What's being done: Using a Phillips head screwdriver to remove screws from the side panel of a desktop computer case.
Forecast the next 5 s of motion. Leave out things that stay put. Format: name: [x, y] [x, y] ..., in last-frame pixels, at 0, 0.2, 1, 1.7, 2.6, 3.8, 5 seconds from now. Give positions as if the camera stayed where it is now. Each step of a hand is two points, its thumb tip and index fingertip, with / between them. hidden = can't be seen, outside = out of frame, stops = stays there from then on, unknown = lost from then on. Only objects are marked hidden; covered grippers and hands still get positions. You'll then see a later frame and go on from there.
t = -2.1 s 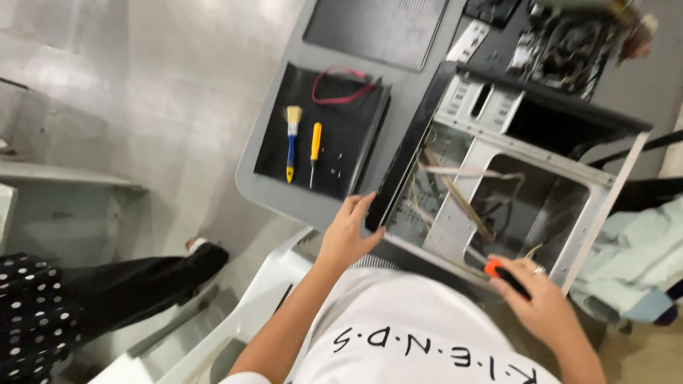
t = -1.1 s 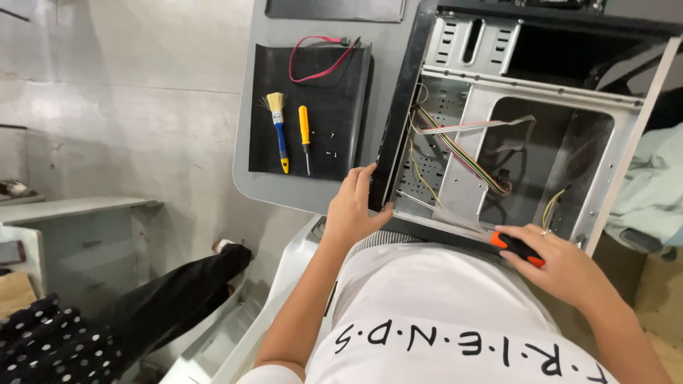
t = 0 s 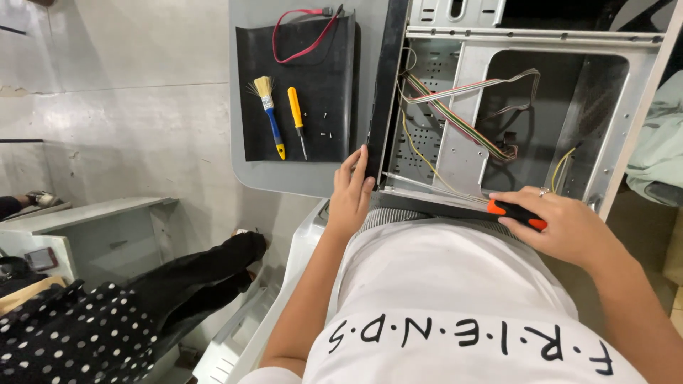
orange and black screwdriver: [492, 206] [492, 207] [490, 205] [490, 190] [489, 195] [486, 193] [484, 203]
right hand: [508, 223]/[494, 199] [508, 223]/[493, 201] [504, 222]/[509, 208] [504, 202]/[515, 192] [503, 215]/[525, 199] [511, 213]/[528, 193] [508, 194]/[509, 214]

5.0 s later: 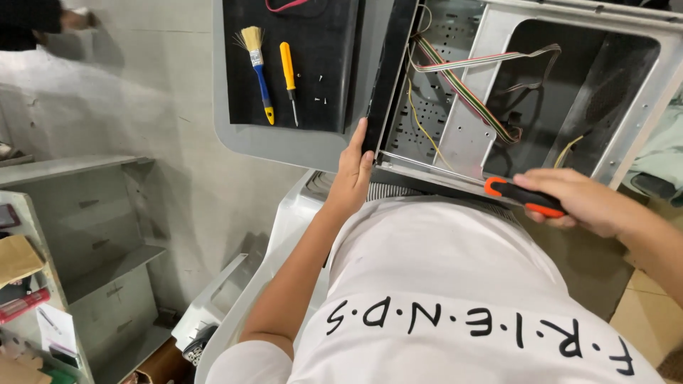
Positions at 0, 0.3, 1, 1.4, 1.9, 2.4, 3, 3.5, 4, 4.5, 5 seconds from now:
orange and black screwdriver: [490, 186] [496, 168] [489, 174] [490, 175] [490, 174] [489, 179] [488, 168] [486, 175] stops
right hand: [517, 178]/[515, 199] [528, 184]/[544, 163] [514, 197]/[531, 169] [519, 180]/[526, 196] [511, 189]/[529, 172] [513, 176]/[518, 205] [512, 182]/[517, 160] [506, 199]/[515, 169] [510, 182]/[514, 193] [517, 178]/[526, 192] [501, 195]/[521, 178]

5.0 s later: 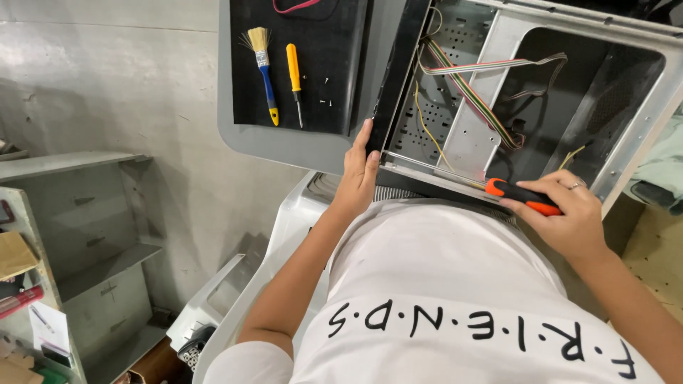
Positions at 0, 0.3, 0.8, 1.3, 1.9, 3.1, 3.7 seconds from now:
left hand: [373, 154]/[369, 124] [372, 154]/[368, 124] [374, 152]/[369, 123] [373, 151]/[367, 122] [382, 124]/[364, 119] [394, 110]/[372, 85] [392, 110]/[373, 93]
right hand: [505, 202]/[524, 185] [508, 197]/[517, 191] [510, 194]/[517, 183] [504, 200]/[527, 183] [494, 198]/[517, 176] [507, 203]/[518, 186] [502, 210]/[508, 200]

